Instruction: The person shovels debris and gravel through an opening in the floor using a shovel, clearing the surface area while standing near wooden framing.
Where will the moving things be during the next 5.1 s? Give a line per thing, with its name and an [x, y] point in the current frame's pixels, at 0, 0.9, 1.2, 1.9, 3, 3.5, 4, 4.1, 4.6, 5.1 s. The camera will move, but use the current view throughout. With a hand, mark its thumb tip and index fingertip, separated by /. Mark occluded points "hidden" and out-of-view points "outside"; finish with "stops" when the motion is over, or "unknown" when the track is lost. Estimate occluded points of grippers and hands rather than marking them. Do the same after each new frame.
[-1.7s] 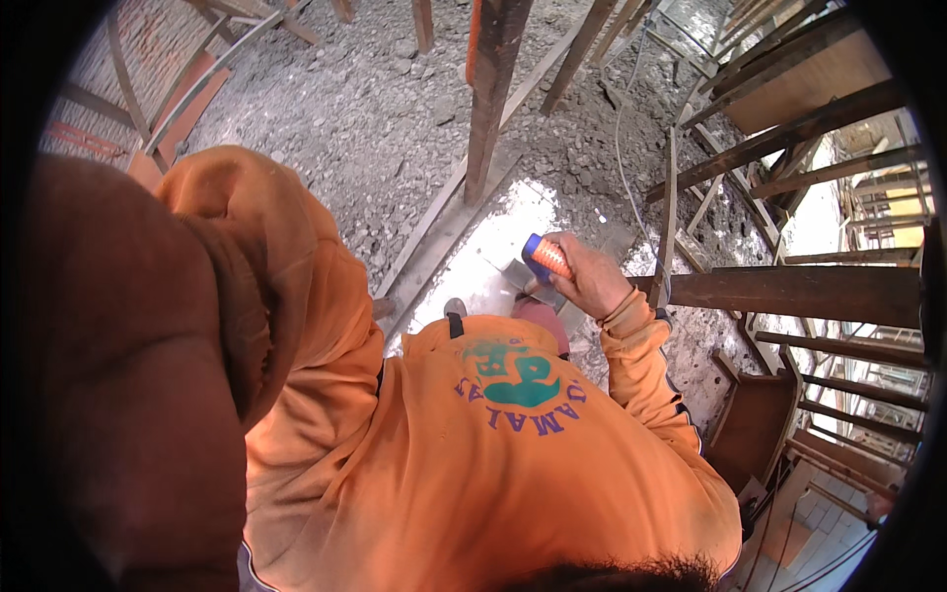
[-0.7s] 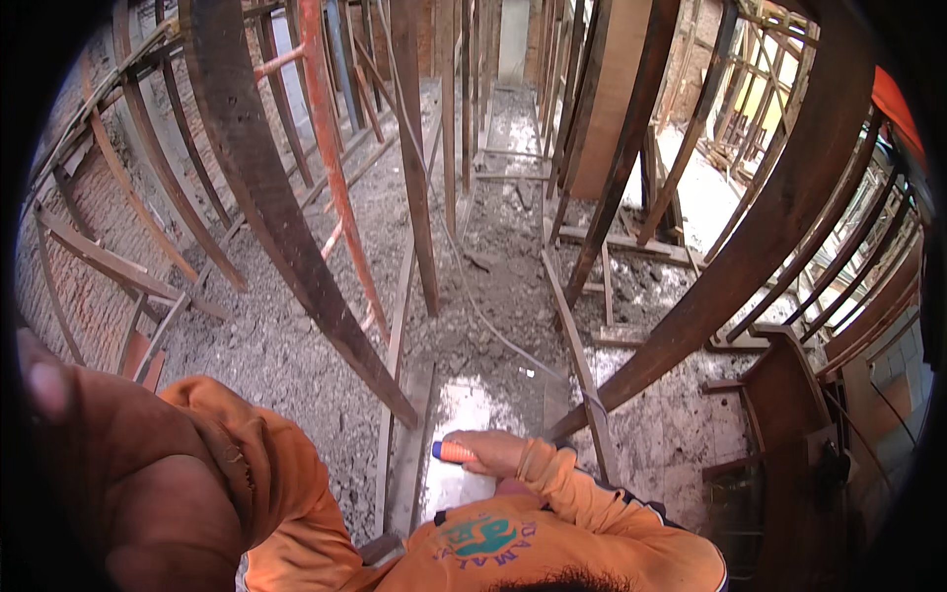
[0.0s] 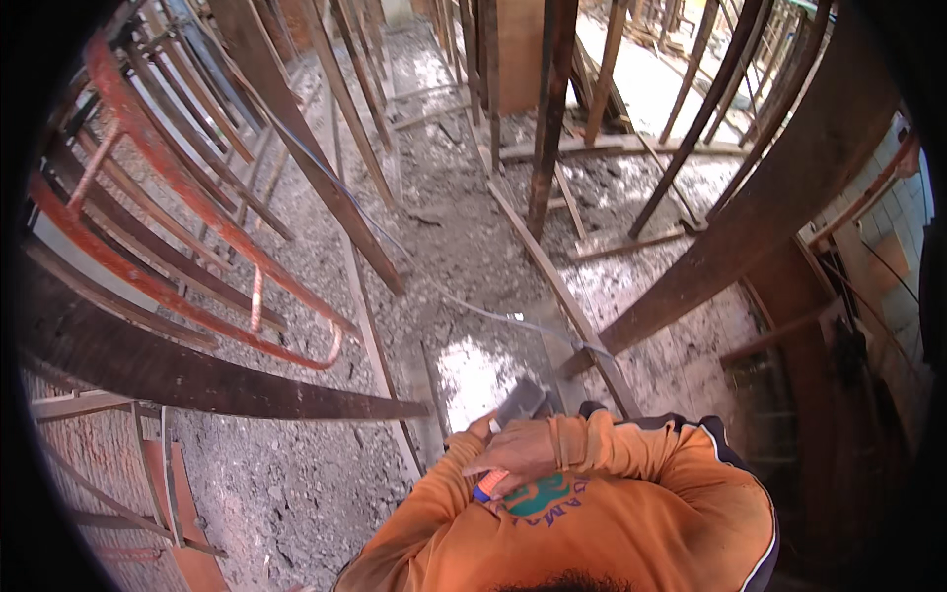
shovel with yellow shaft and blue D-handle: [506, 429] [565, 489] [562, 466] [542, 430] [560, 534] [453, 567] [532, 554] [549, 551] [566, 508] [520, 419]
left hand: [502, 411]/[510, 422] [573, 493]/[569, 492] [571, 472]/[567, 469] [547, 422]/[542, 422] [578, 532]/[580, 537] [432, 532]/[435, 533] [548, 549]/[549, 548] [562, 545]/[564, 544] [576, 513]/[574, 515] [524, 402]/[520, 410]
right hand: [497, 492]/[466, 472] [658, 582]/[642, 591] [639, 571]/[619, 577] [609, 530]/[590, 534] outside outside outside outside outside [594, 489]/[577, 494]

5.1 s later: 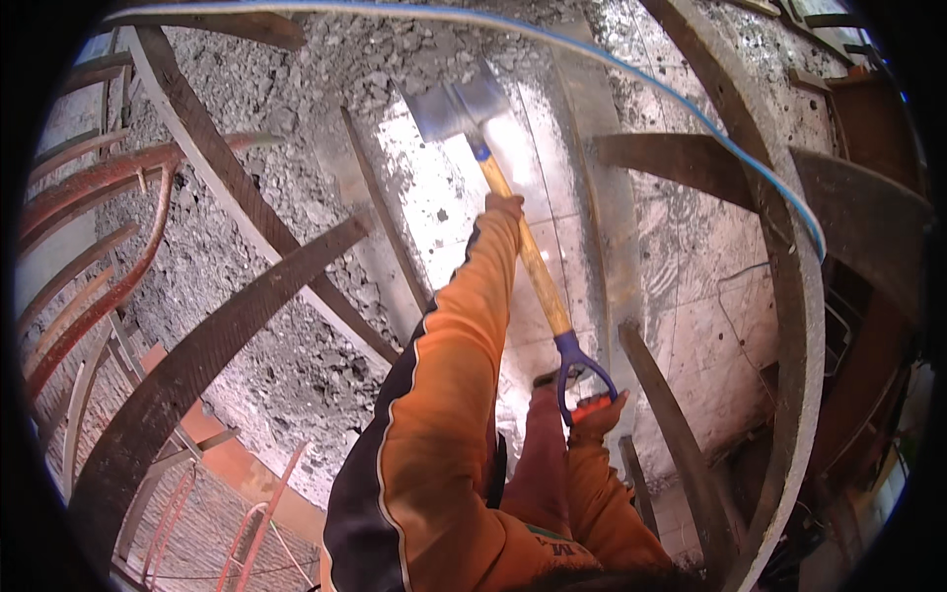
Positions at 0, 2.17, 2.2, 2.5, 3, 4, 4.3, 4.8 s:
shovel with yellow shaft and blue D-handle: [518, 231] [591, 453] [589, 448] [559, 426] [504, 360] [513, 286] [574, 360] [537, 532]
left hand: [525, 195]/[518, 207] [597, 434]/[592, 430] [596, 429]/[591, 424] [577, 417]/[572, 411] [522, 334]/[509, 330] [535, 286]/[530, 291] [597, 391]/[585, 389] [555, 497]/[556, 495]
right hand: [632, 388]/[603, 388] [677, 564]/[660, 565] [676, 564]/[659, 565] [655, 546]/[635, 551] [608, 496]/[585, 505] [628, 444]/[603, 448] [669, 501]/[648, 508] [669, 586]/[655, 578]

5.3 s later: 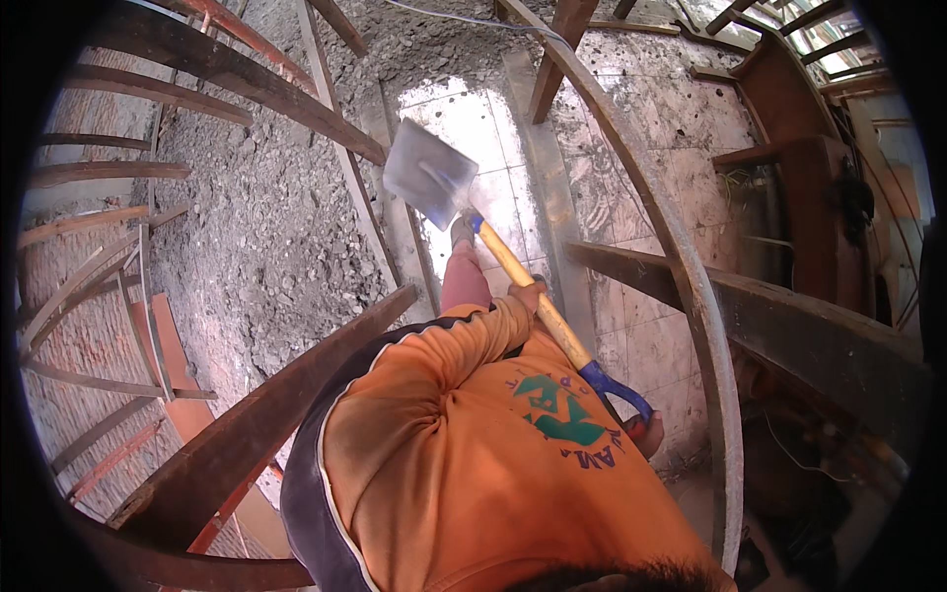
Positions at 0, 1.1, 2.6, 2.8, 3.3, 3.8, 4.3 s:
shovel with yellow shaft and blue D-handle: [516, 275] [492, 155] [486, 285] [525, 262] [511, 177] [498, 142] [509, 169]
left hand: [544, 283]/[543, 290] [503, 159]/[492, 160] [522, 306]/[522, 307] [544, 273]/[544, 277] [527, 192]/[526, 198] [508, 148]/[506, 153] [524, 178]/[519, 184]
right hand: [666, 416]/[641, 424] [550, 254]/[532, 252] [648, 425]/[628, 429] [626, 393]/[608, 403] [585, 274]/[563, 279] [567, 227]/[546, 231] [598, 279]/[579, 283]

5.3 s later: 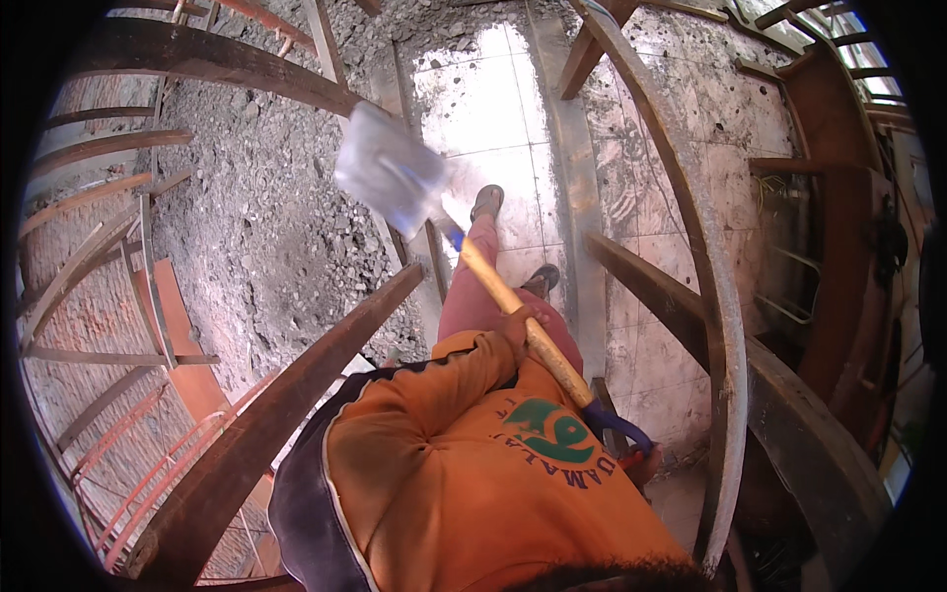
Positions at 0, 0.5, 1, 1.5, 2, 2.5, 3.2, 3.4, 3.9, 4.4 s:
shovel with yellow shaft and blue D-handle: [502, 296] [527, 231] [477, 111] [493, 133] [525, 228] [439, 317] [525, 243] [487, 183] [453, 125] [478, 142]
left hand: [535, 310]/[535, 312] [544, 249]/[542, 256] [489, 116]/[486, 121] [506, 141]/[505, 147] [551, 245]/[550, 246] [444, 300]/[447, 303] [545, 256]/[543, 260] [508, 200]/[506, 207] [467, 135]/[456, 133] [499, 155]/[491, 157]
right hand: [661, 447]/[637, 447] [624, 364]/[599, 371] [564, 197]/[540, 198] [587, 242]/[564, 246] [662, 402]/[635, 406] [617, 430]/[610, 413] [615, 377]/[591, 382] [587, 300]/[561, 307] [538, 209]/[516, 213] [576, 260]/[552, 266]

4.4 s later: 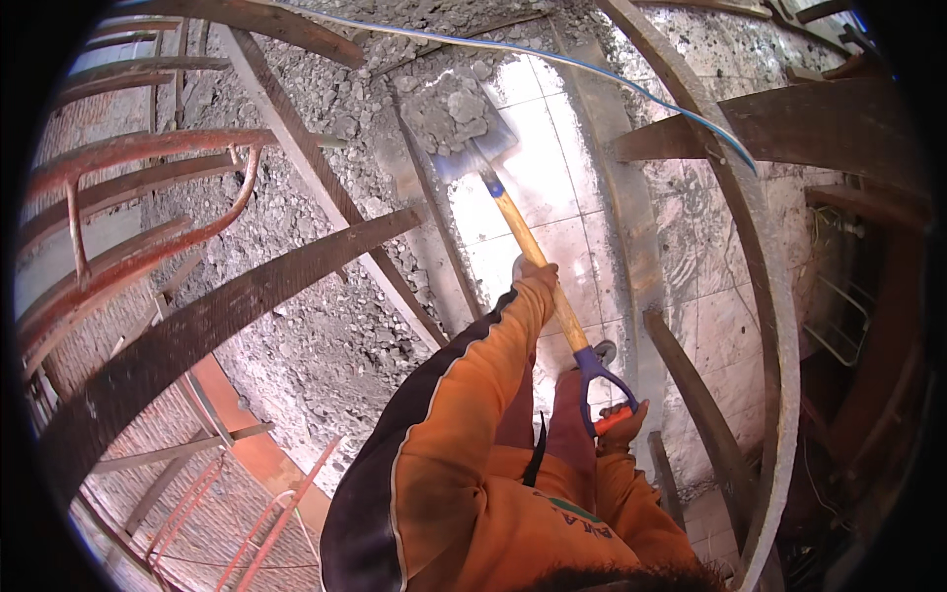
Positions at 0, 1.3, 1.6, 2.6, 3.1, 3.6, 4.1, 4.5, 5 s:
shovel with yellow shaft and blue D-handle: [533, 255] [611, 433] [595, 387] [531, 204] [610, 358] [563, 465] [597, 372] [487, 216] [495, 207]
left hand: [558, 266]/[548, 265] [634, 444]/[632, 445] [612, 390]/[608, 396] [549, 199]/[543, 202] [637, 375]/[636, 375] [603, 476]/[603, 475] [614, 368]/[614, 375] [501, 218]/[498, 224] [517, 222]/[503, 213]
right hand: [649, 402]/[625, 410] [692, 543]/[672, 547] [675, 511]/[652, 521] [625, 335]/[605, 338] [713, 493]/[692, 498] [704, 538]/[688, 532] [692, 490]/[671, 498] [596, 335]/[572, 348] [604, 324]/[584, 329]

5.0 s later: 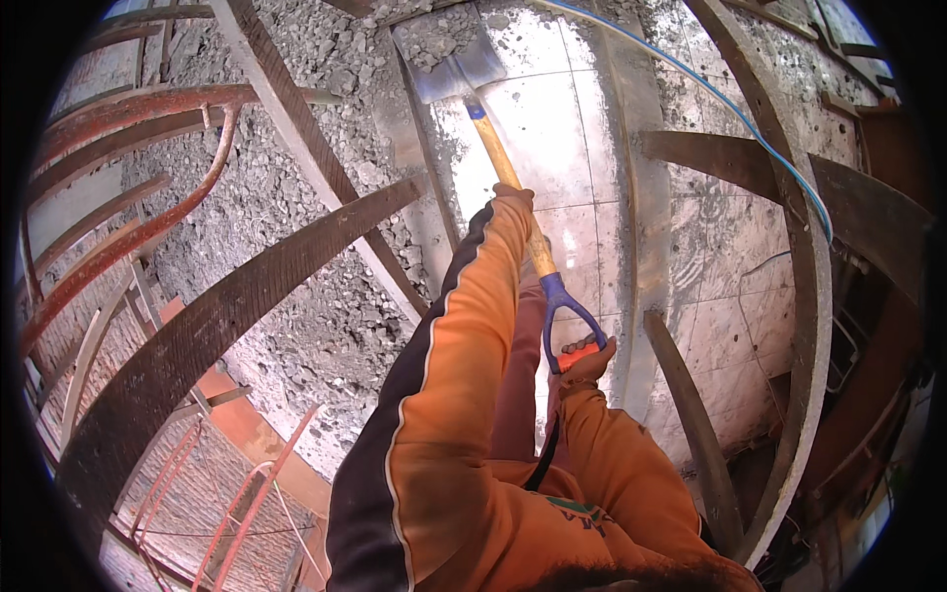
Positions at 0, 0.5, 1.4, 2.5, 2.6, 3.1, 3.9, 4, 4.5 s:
shovel with yellow shaft and blue D-handle: [513, 192] [604, 341] [587, 440] [596, 184] [589, 183] [607, 274] [611, 408] [610, 384] [544, 160]
left hand: [533, 210]/[518, 198] [637, 364]/[627, 365] [618, 450]/[615, 448] [596, 192]/[575, 178] [598, 205]/[576, 195] [631, 310]/[621, 303] [623, 423]/[618, 418] [620, 387]/[615, 388] [559, 163]/[553, 171]
right hand: [615, 339]/[593, 340] [691, 493]/[669, 498] [694, 541]/[677, 545] [659, 359]/[632, 357] [659, 365]/[633, 362] [679, 456]/[656, 456] [653, 538]/[635, 540] [657, 520]/[637, 524] [643, 334]/[617, 341]

